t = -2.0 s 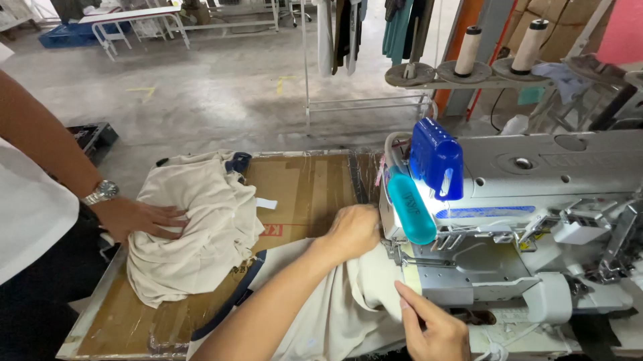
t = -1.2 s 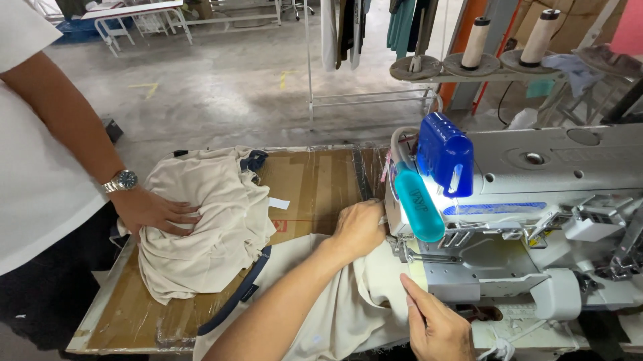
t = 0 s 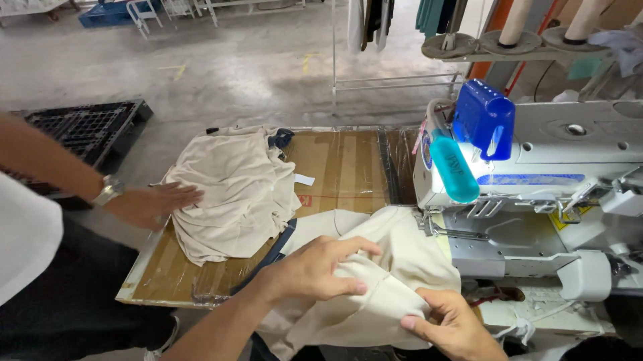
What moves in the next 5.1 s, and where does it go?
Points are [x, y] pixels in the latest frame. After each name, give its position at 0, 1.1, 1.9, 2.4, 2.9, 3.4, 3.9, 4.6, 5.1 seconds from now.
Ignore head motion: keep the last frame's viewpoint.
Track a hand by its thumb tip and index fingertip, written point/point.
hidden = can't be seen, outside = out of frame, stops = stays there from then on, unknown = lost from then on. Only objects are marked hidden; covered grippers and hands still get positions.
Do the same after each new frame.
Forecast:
cream T-shirt with navy trim: [362, 281] [350, 258] [358, 264] [308, 241] [310, 211] [314, 214] [309, 211] [313, 216] [312, 215]
left hand: [361, 289]/[378, 257] [367, 281]/[375, 284] [353, 298]/[350, 298] [235, 175]/[247, 178] [248, 116]/[253, 122] [260, 113]/[265, 117] [260, 111]/[266, 116] [258, 116]/[262, 121] [256, 114]/[261, 122]
right hand: [402, 321]/[399, 317] [408, 296]/[399, 296] [395, 312]/[377, 307] [422, 248]/[412, 227] [427, 230]/[426, 215] [422, 240]/[430, 233] [419, 248]/[425, 226] [411, 239]/[409, 233] [414, 242]/[408, 238]

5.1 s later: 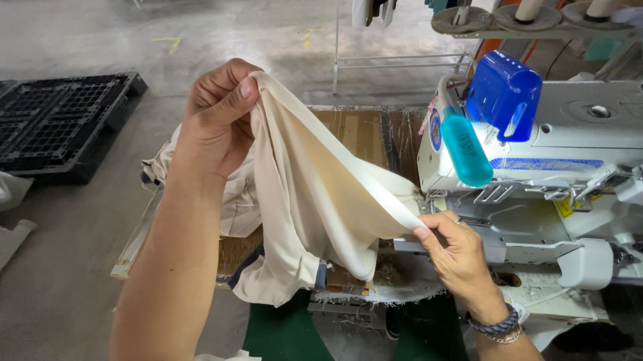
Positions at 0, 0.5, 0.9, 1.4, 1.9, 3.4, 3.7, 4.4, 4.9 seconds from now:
cream T-shirt with navy trim: [313, 199] [320, 201] [345, 230] [360, 231] [368, 231] [361, 241] [373, 240] [357, 255] [319, 227]
left hand: [253, 83]/[259, 93] [264, 89]/[269, 92] [311, 151]/[316, 151] [352, 179]/[348, 183] [371, 216]/[376, 217] [343, 223]/[349, 225] [340, 283]/[328, 269] [313, 273]/[319, 272] [215, 126]/[207, 141]
right hand: [419, 229]/[413, 224] [408, 255]/[412, 252] [418, 277]/[415, 269] [422, 279]/[415, 271] [423, 281]/[417, 273] [436, 256]/[430, 251] [437, 253]/[428, 248] [433, 254]/[430, 254] [429, 242]/[416, 212]

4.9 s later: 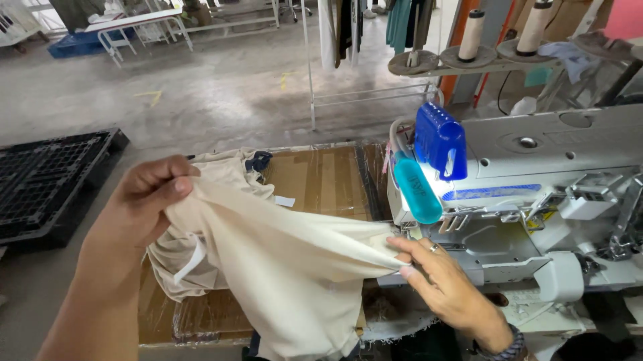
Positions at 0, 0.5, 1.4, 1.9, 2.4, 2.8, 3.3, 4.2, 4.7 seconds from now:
cream T-shirt with navy trim: [296, 266] [298, 267] [336, 279] [338, 283] [343, 269] [333, 263] [326, 272] [329, 274] [319, 278]
left hand: [189, 184]/[182, 198] [207, 170]/[203, 184] [328, 248]/[319, 256] [343, 250]/[324, 243] [386, 296]/[377, 296] [398, 312]/[393, 298] [379, 292]/[391, 264] [380, 278]/[391, 251] [374, 266]/[389, 247]
right hand: [404, 267]/[389, 240] [389, 282]/[395, 280] [400, 309]/[397, 300] [399, 310]/[398, 303] [402, 310]/[398, 306] [402, 313]/[402, 307] [416, 292]/[409, 284] [409, 273]/[407, 270] [408, 265]/[407, 265]

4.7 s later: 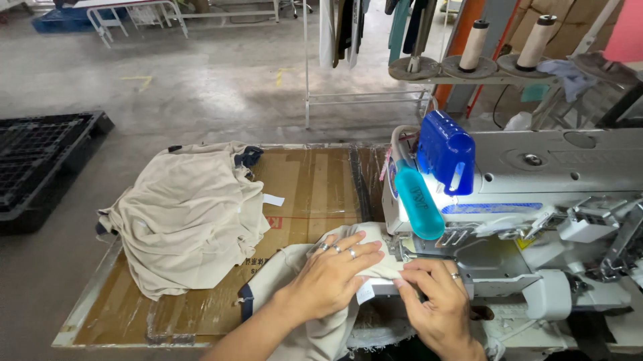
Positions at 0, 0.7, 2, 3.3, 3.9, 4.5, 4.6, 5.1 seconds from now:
cream T-shirt with navy trim: [306, 286] [300, 299] outside outside outside stops
cream T-shirt with navy trim: [188, 218] [188, 218] [188, 218] [188, 218] [189, 218] [188, 254] [194, 262] [226, 270]
left hand: [365, 276]/[382, 257] [357, 248]/[373, 240] unknown
right hand: [400, 277]/[400, 278] [417, 290]/[418, 283] outside outside outside [285, 308]/[236, 325] [261, 300]/[225, 310] [331, 297]/[332, 282]

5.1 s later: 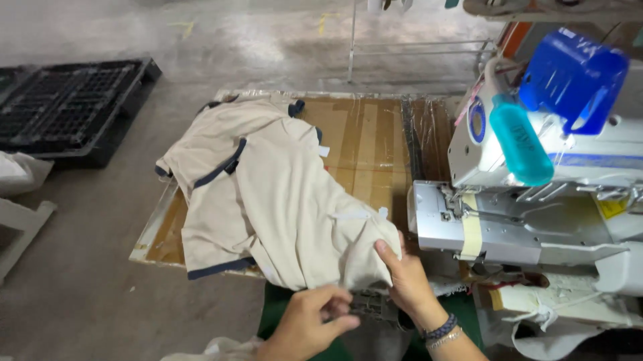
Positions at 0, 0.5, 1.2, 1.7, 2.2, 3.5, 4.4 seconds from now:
cream T-shirt with navy trim: [281, 206] [275, 210] [279, 211] [276, 210] [274, 214] [270, 213] [267, 212]
left hand: [354, 320]/[347, 302] [308, 238]/[314, 237] [303, 271]/[316, 269] [317, 274]/[329, 244] [299, 266]/[316, 263] [306, 262]/[295, 265] [301, 263]/[304, 262]
right hand: [379, 243]/[379, 229] [373, 271]/[380, 251] [350, 294]/[346, 272] [343, 284]/[339, 275] [337, 280]/[332, 274] [335, 266]/[339, 268] [335, 274]/[334, 262]

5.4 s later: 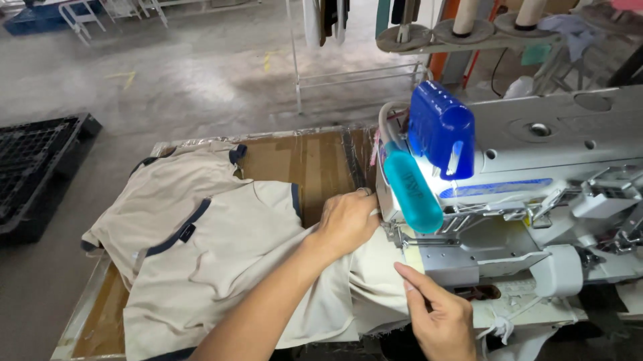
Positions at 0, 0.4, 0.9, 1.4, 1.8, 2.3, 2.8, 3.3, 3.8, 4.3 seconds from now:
cream T-shirt with navy trim: [246, 266] [243, 262] [243, 261] [239, 271] [258, 276] stops
left hand: [374, 212]/[373, 211] [371, 209]/[370, 208] [377, 206]/[374, 207] [368, 201]/[361, 200] [328, 319]/[324, 316] [338, 341]/[328, 315] [351, 319]/[357, 300] [350, 325]/[344, 323] [342, 316]/[349, 315] [334, 304]/[339, 320]
right hand: [410, 285]/[401, 266] [411, 287]/[405, 267] [408, 287]/[402, 267] [405, 283]/[398, 265] [413, 314]/[408, 304] outside/[354, 350] [365, 336]/[373, 341] [367, 336]/[367, 334] [377, 323]/[379, 320] [374, 326]/[361, 325]

